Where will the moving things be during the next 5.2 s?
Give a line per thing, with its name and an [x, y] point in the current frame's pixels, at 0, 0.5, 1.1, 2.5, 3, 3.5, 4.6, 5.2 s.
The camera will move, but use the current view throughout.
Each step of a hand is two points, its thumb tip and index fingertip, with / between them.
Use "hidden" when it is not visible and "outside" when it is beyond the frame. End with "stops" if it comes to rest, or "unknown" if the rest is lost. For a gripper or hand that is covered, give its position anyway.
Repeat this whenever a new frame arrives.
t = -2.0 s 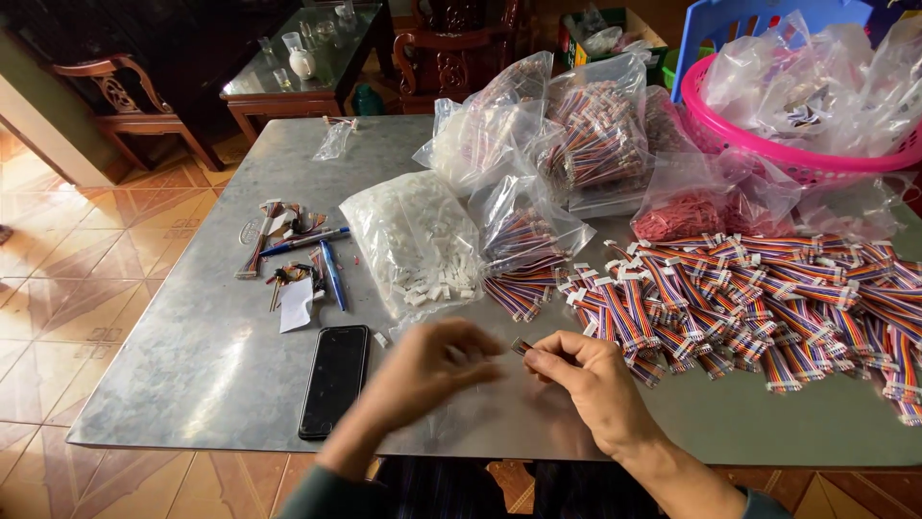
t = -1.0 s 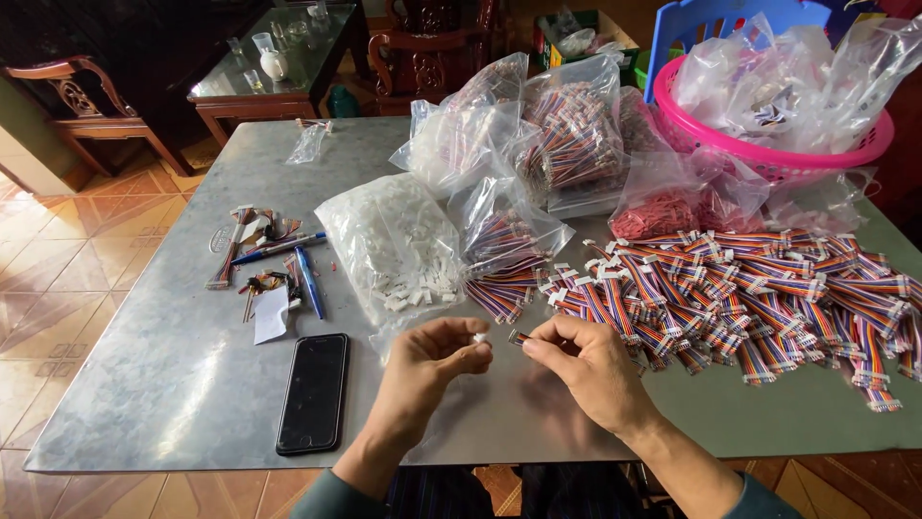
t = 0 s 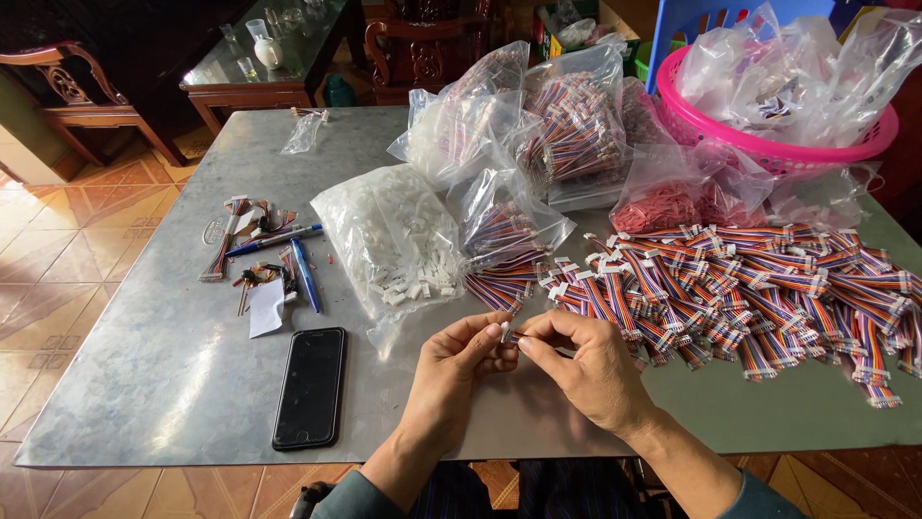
left hand: [499, 328]/[511, 315] [504, 333]/[518, 325] [507, 345]/[517, 331] [506, 346]/[516, 334] [497, 326]/[513, 340] [504, 336]/[508, 360] [479, 324]/[488, 317] [517, 342]/[520, 343]
right hand: [522, 341]/[521, 353] [525, 343]/[530, 366] [529, 348]/[535, 370] [521, 348]/[528, 364] [517, 342]/[521, 364] [516, 346]/[515, 362] [517, 292]/[524, 282] [521, 337]/[522, 339]

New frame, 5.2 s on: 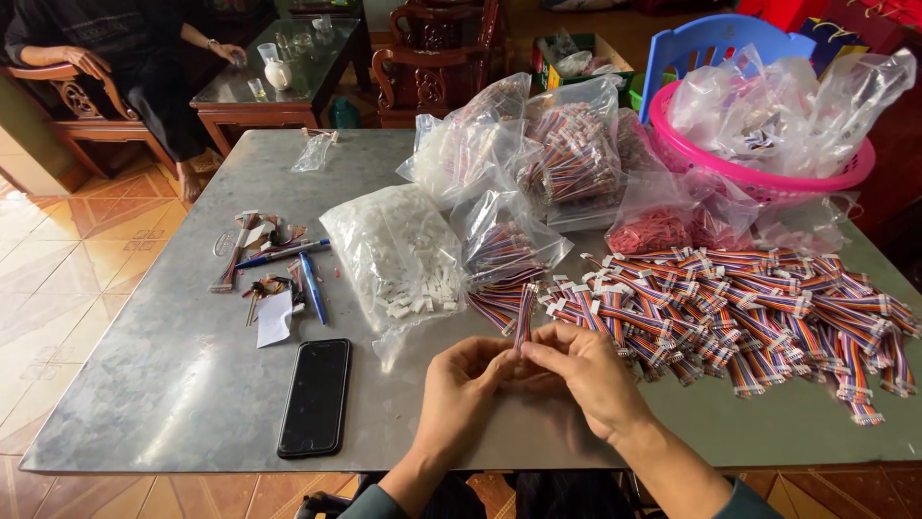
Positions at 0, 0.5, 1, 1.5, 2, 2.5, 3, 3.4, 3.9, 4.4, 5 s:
multicolored ribbon cable: [523, 323] [527, 341] [535, 369] [522, 399] [531, 403] [517, 353] [511, 351] [516, 347] [513, 352] [525, 349] [519, 354]
handful of white connector housings: hidden hidden hidden hidden hidden hidden hidden [454, 353] [441, 347] [428, 340] [428, 340]
left hand: [517, 354]/[520, 355] [520, 369]/[518, 378] [523, 383]/[523, 376] [516, 367]/[506, 371] [521, 366]/[508, 373] [510, 349]/[506, 354] [436, 321]/[442, 308] [426, 344]/[450, 327] [469, 346]/[466, 351] [503, 359]/[495, 350] [497, 344]/[505, 340]
right hand: [521, 350]/[521, 351] [517, 359]/[513, 368] [525, 352]/[527, 361] [508, 376]/[508, 389] [507, 380]/[513, 394] [509, 355]/[505, 368] [510, 356]/[512, 368] [518, 355]/[521, 366] [515, 357]/[519, 373] [527, 351]/[539, 371] [522, 355]/[518, 369]

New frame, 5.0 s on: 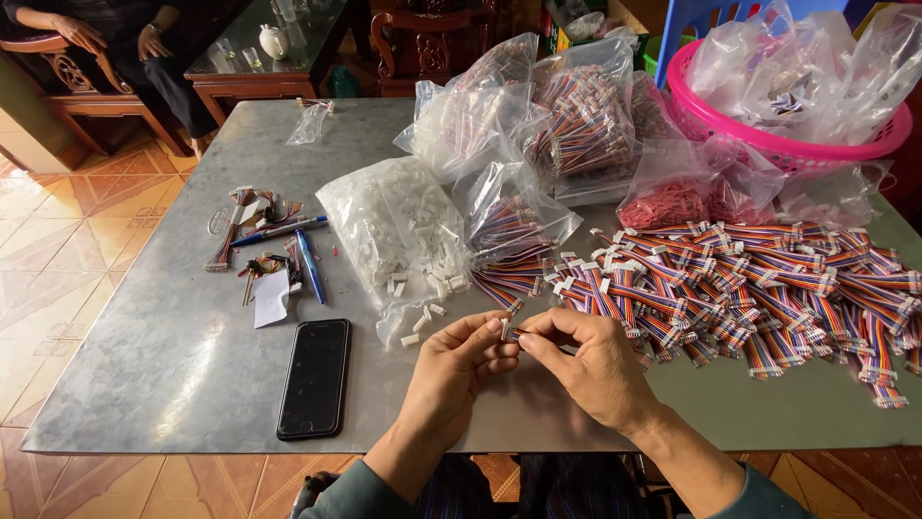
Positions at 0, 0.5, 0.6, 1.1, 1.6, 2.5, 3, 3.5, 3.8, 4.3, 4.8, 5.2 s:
multicolored ribbon cable: [520, 334] [522, 337] [523, 336] [528, 342] [531, 344] [526, 341] [528, 339] [538, 343] [538, 343] [529, 340] [523, 338] [520, 341]
left hand: [498, 324]/[506, 319] [500, 327]/[508, 322] [501, 328]/[510, 323] [510, 333]/[519, 331] [511, 349]/[517, 334] [508, 341]/[518, 332] [509, 340]/[518, 327] [511, 340]/[517, 327] [510, 340]/[516, 327] [508, 336]/[517, 327] [504, 324]/[508, 350] [508, 332]/[503, 361]
right hand: [524, 336]/[520, 350] [523, 339]/[519, 348] [523, 340]/[526, 355] [527, 343]/[535, 367] [534, 351]/[543, 372] [525, 340]/[524, 352] [529, 337]/[540, 354] [526, 349]/[537, 364] [523, 345]/[534, 361] [521, 340]/[528, 358] stops

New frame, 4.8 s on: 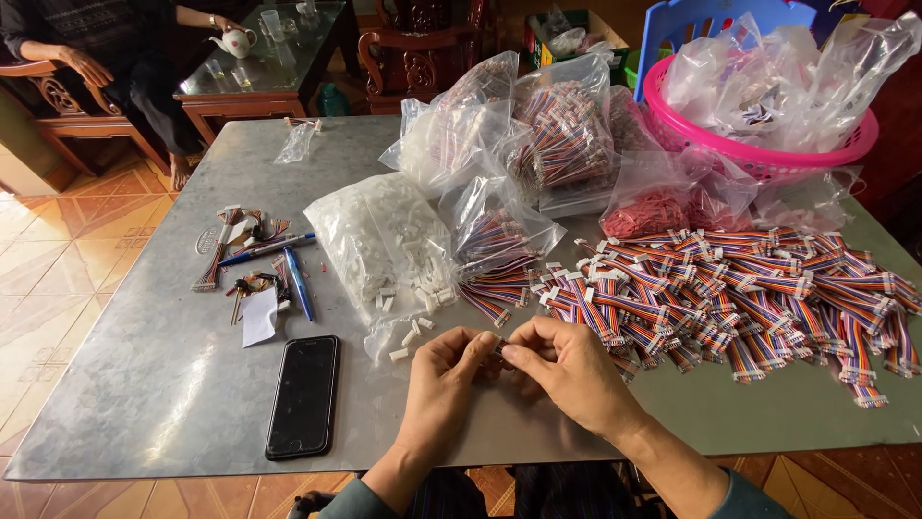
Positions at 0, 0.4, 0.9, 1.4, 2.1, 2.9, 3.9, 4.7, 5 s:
multicolored ribbon cable: [510, 349] [507, 352] [511, 350] [550, 321] hidden hidden hidden hidden hidden
white plastic connector housing: [497, 345] [506, 336] [516, 325] [526, 315] hidden hidden hidden hidden hidden
multicolored ribbon cable: hidden hidden hidden hidden [493, 332] [502, 331] [525, 410] [505, 348] [502, 349]
left hand: [491, 336]/[496, 362] [496, 343]/[491, 372] [491, 337]/[492, 362] [484, 340]/[493, 330] [469, 330]/[470, 326] [508, 364]/[492, 328] [508, 370]/[502, 375] [437, 365]/[419, 352] [435, 370]/[417, 364]
right hand: [504, 350]/[507, 363] [504, 351]/[508, 370] [498, 353]/[505, 374] [532, 323]/[538, 337] [499, 341]/[487, 337] [495, 355]/[495, 357] [497, 385]/[505, 397] [503, 352]/[508, 369] [502, 354]/[510, 373]

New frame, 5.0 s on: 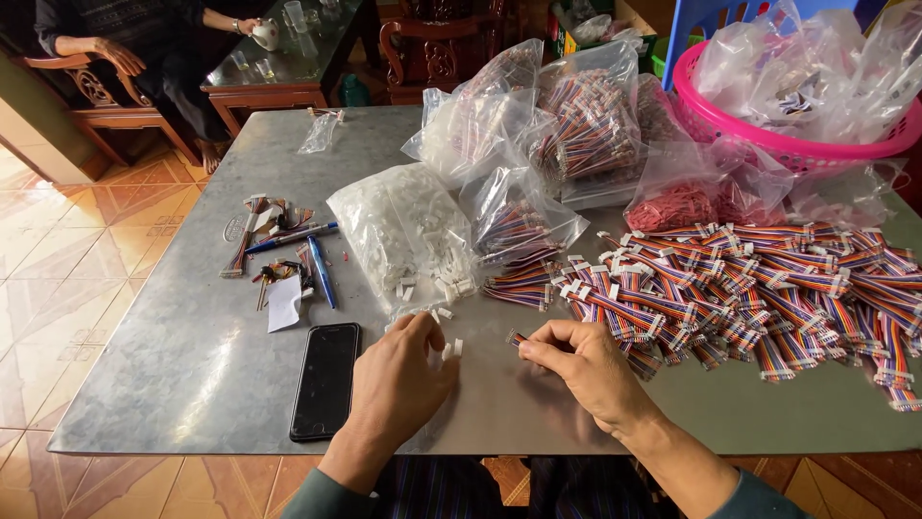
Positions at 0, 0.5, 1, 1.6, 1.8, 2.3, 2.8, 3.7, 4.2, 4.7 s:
left hand: [453, 360]/[435, 354] [462, 346]/[453, 348] [516, 341]/[512, 337] [508, 326]/[517, 314] [505, 326]/[516, 311] [507, 326]/[516, 316] [508, 328]/[518, 320] [519, 344]/[528, 333] stops
right hand: [520, 346]/[528, 366] [521, 346]/[525, 363] [529, 334]/[521, 340] [532, 334]/[528, 347] [530, 339]/[526, 349] [529, 339]/[528, 351] [529, 339]/[531, 355] stops

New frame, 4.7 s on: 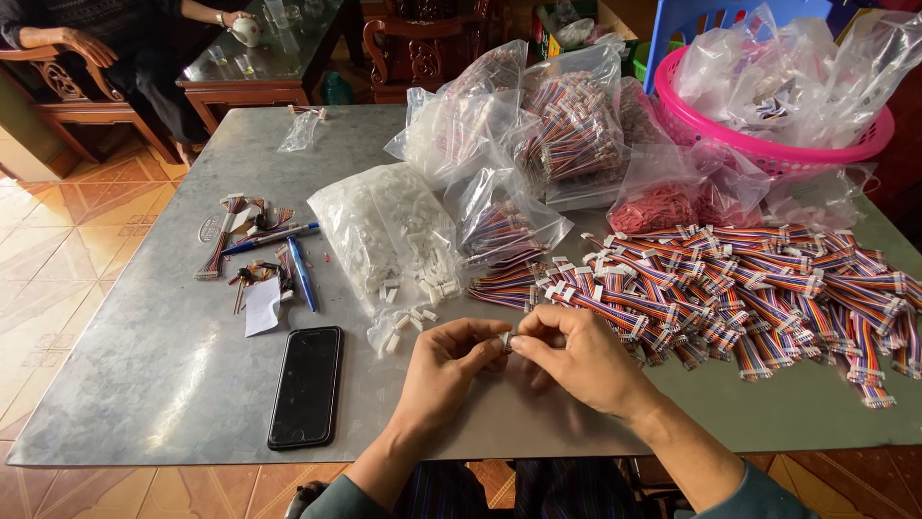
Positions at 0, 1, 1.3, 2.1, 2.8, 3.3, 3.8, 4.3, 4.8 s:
left hand: [501, 341]/[510, 332] [501, 341]/[510, 332] [499, 341]/[509, 330] [491, 325]/[505, 330] [492, 328]/[491, 356] [494, 332]/[493, 357] [479, 327]/[484, 329] [489, 328]/[491, 332] [479, 324]/[470, 317]
right hand: [512, 344]/[521, 353] [508, 349]/[514, 364] [512, 352]/[522, 365] [509, 339]/[511, 355] [504, 342]/[503, 356] [499, 350]/[501, 364] [526, 290]/[526, 291] [512, 290]/[519, 295] [504, 344]/[502, 344]

